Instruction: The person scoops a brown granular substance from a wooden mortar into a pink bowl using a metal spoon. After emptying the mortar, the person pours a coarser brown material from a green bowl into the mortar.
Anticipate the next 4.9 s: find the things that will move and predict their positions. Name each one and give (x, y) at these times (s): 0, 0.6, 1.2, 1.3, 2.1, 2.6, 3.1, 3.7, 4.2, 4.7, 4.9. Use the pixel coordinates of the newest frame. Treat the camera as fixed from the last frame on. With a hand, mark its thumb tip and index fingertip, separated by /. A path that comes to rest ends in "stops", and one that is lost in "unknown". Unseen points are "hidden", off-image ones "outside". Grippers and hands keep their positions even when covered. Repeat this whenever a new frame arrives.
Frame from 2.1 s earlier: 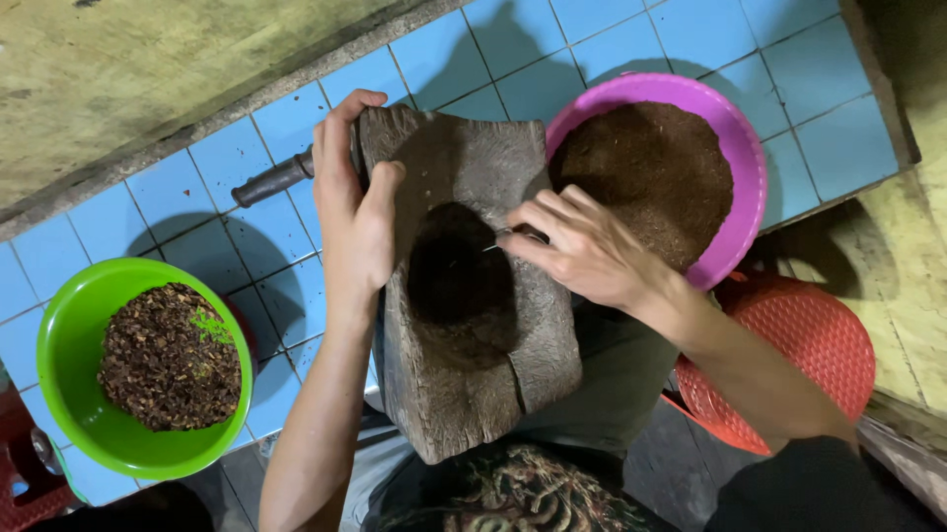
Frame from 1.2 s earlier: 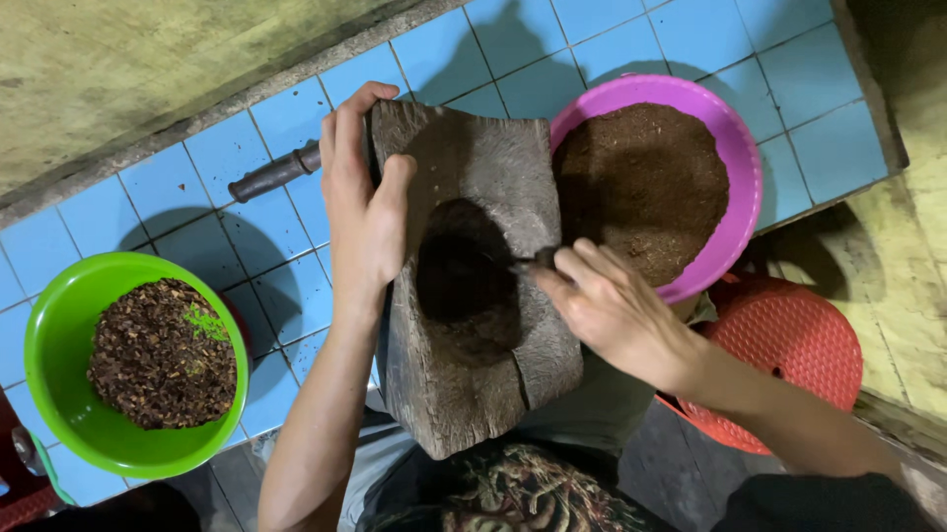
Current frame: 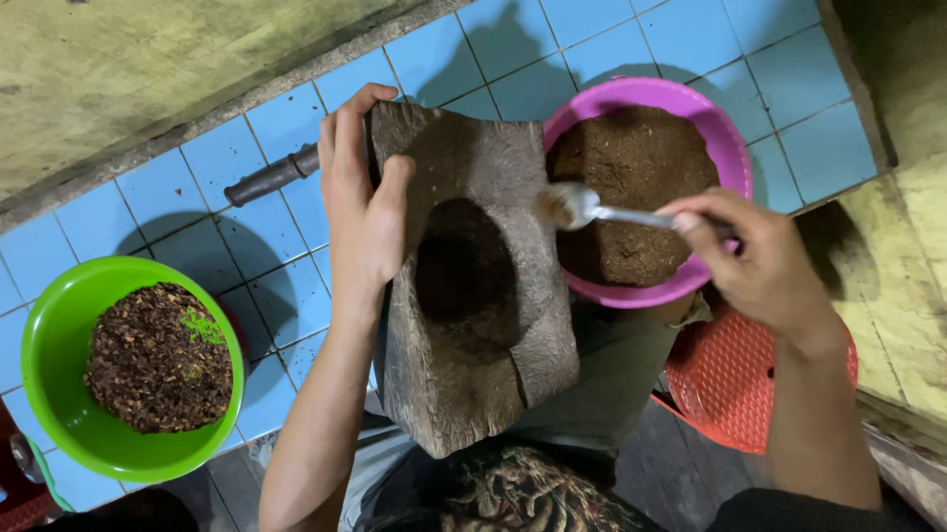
metal spoon: (629, 216) (535, 250) (543, 266) (543, 276) (543, 278) (539, 293) (513, 241) (502, 298) (506, 298) (665, 195) (662, 170)
right hand: (678, 233)/(660, 219) (573, 260)/(573, 252) (583, 266)/(584, 261) (585, 272)/(583, 263) (576, 270)/(580, 269) (572, 283)/(574, 278) (537, 248)/(543, 248) (521, 304)/(521, 305) (540, 296)/(532, 295) (716, 213)/(710, 211) (701, 210)/(707, 204)

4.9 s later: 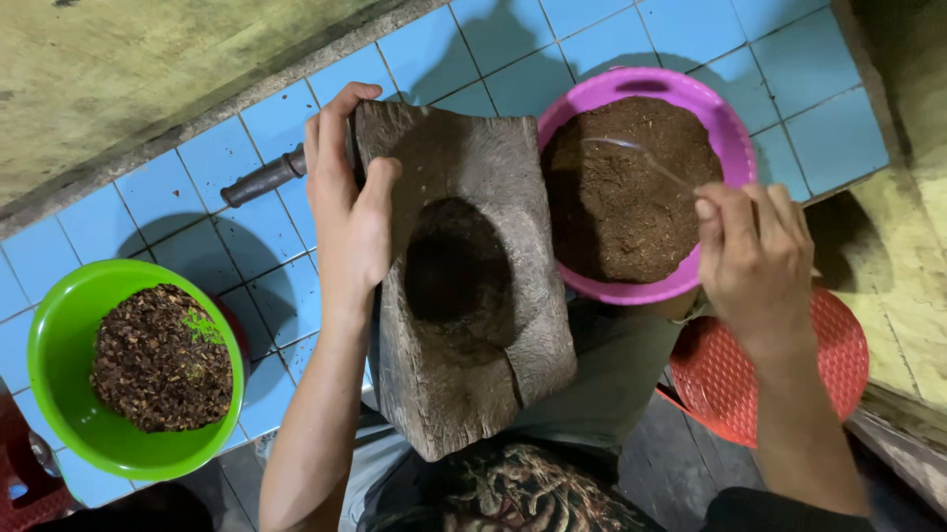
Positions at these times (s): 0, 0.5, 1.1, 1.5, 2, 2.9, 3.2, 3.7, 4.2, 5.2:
metal spoon: (660, 166) (504, 256) (512, 273) (508, 279) (506, 271) (502, 298) (558, 253) (634, 190) (499, 269) (657, 193)
right hand: (700, 206)/(707, 200) (537, 266)/(529, 268) (538, 278)/(544, 284) (528, 283)/(532, 285) (540, 272)/(539, 275) (529, 293)/(521, 293) (606, 260)/(589, 259) (694, 227)/(683, 223) (525, 276)/(523, 275) (709, 209)/(702, 206)

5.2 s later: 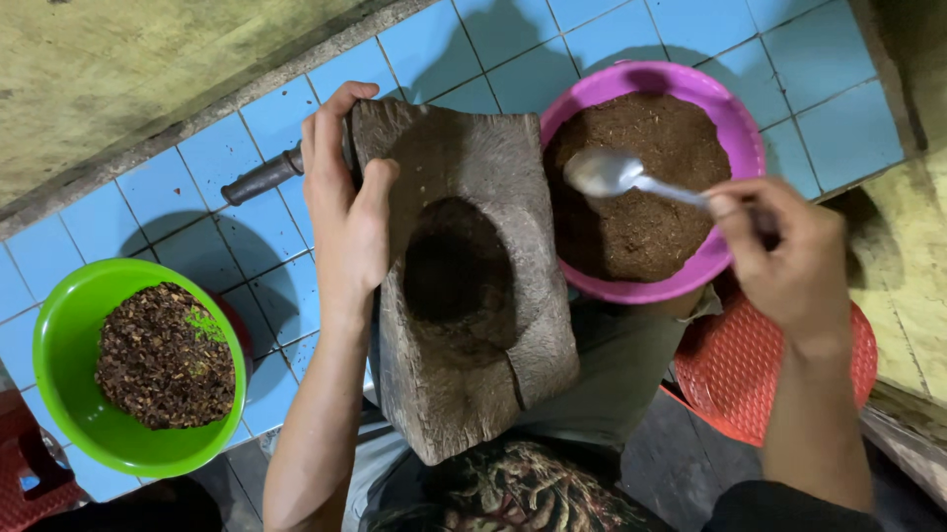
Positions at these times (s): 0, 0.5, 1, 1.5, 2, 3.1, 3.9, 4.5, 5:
metal spoon: (663, 191) (524, 262) (516, 269) (492, 307) (508, 300) (508, 242) (499, 257) (497, 257) (509, 259)
right hand: (716, 207)/(709, 204) (567, 265)/(557, 264) (565, 278)/(550, 268) (521, 308)/(513, 306) (530, 307)/(532, 305) (533, 248)/(533, 244) (520, 260)/(522, 260) (529, 257)/(524, 256) (547, 263)/(549, 262)

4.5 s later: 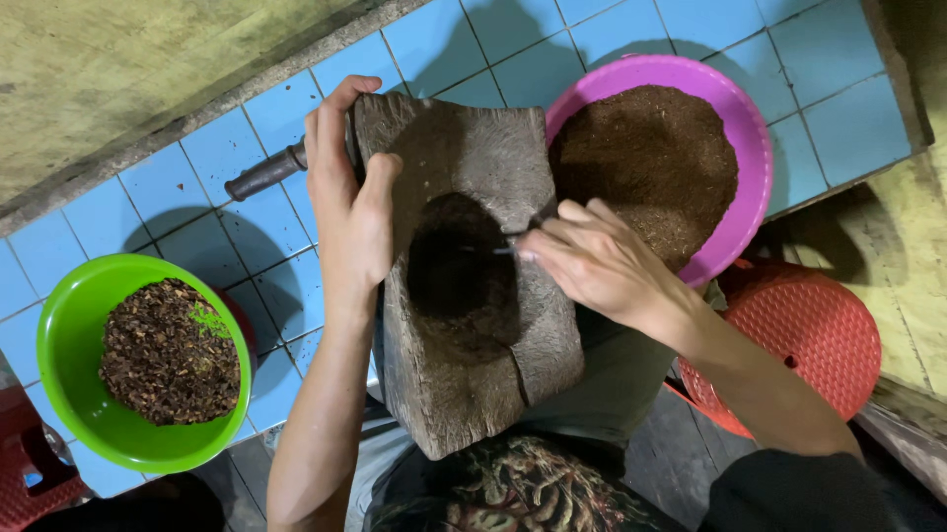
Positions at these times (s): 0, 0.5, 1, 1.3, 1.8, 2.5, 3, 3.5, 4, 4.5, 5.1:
metal spoon: (503, 251) (515, 253) (516, 251) (514, 272) (515, 293) (690, 162) (489, 262) (493, 250) (507, 279) (513, 248) (512, 292)
right hand: (535, 251)/(530, 251) (553, 257)/(555, 256) (539, 255)/(546, 261) (545, 285)/(537, 281) (529, 290)/(525, 291) (722, 189)/(723, 181) (510, 266)/(507, 258) (520, 249)/(516, 249) (534, 284)/(531, 284) (538, 257)/(538, 252) (533, 289)/(525, 287)

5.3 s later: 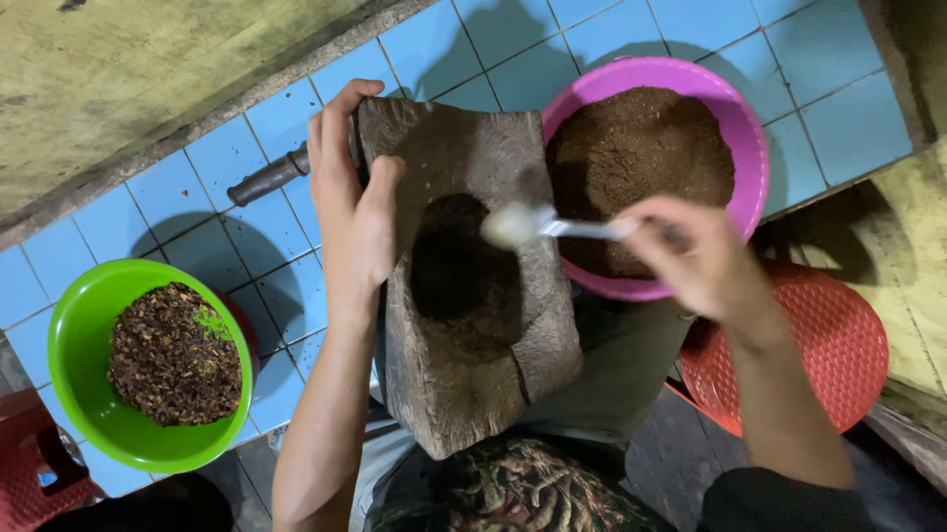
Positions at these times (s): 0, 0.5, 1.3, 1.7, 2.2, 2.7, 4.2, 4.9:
metal spoon: (574, 229) (619, 228) (506, 287) (580, 229) (572, 240) (501, 291) (508, 293) (507, 280)
right hand: (620, 231)/(610, 230) (684, 253)/(656, 260) (524, 284)/(518, 285) (633, 237)/(617, 237) (633, 248)/(612, 262) (517, 294)/(515, 290) (539, 309)/(529, 290) (536, 291)/(531, 280)

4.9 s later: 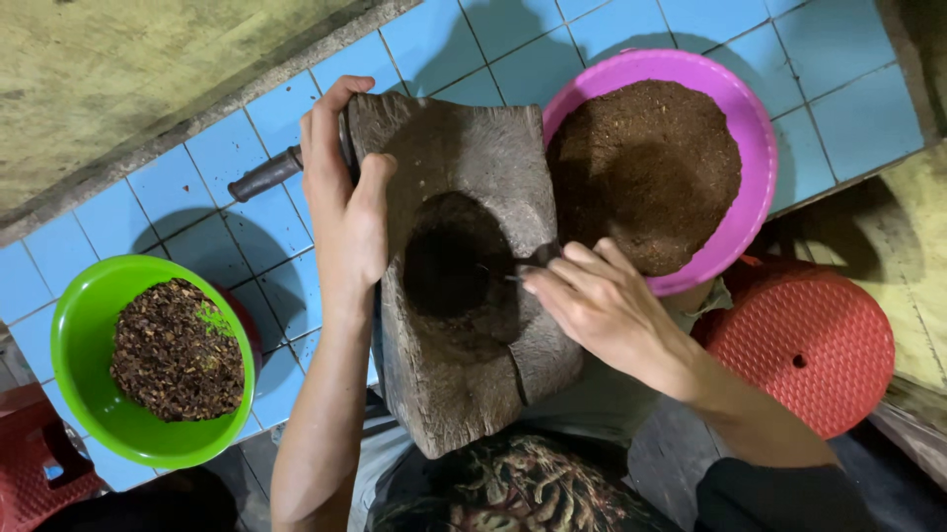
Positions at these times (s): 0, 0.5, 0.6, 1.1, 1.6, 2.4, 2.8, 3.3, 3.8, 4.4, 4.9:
metal spoon: (511, 278) (495, 241) (493, 240) (506, 272) (534, 276) (502, 249) (495, 282) (491, 287) (500, 291) (489, 283) (445, 293)
wooden mortar: (463, 270) (467, 271) (468, 271) (466, 271) (465, 270) (454, 266) (449, 270) (450, 271) (448, 271) (432, 279) (399, 277)
left hand: (380, 167)/(372, 92) (382, 168)/(375, 91) (383, 168)/(377, 90) (381, 168)/(373, 93) (383, 166)/(374, 91) (370, 172)/(361, 94) (364, 174)/(354, 97) (365, 174)/(354, 98) (363, 171)/(354, 98) (332, 172)/(325, 106) (285, 173)/(286, 126)
right hand: (540, 289)/(535, 278) (521, 249)/(515, 241) (523, 241)/(502, 234) (521, 273)/(519, 273) (571, 271)/(553, 265) (523, 255)/(523, 248) (523, 285)/(522, 282) (507, 293)/(507, 284) (520, 293)/(517, 294) (518, 275)/(511, 273) (477, 285)/(475, 288)

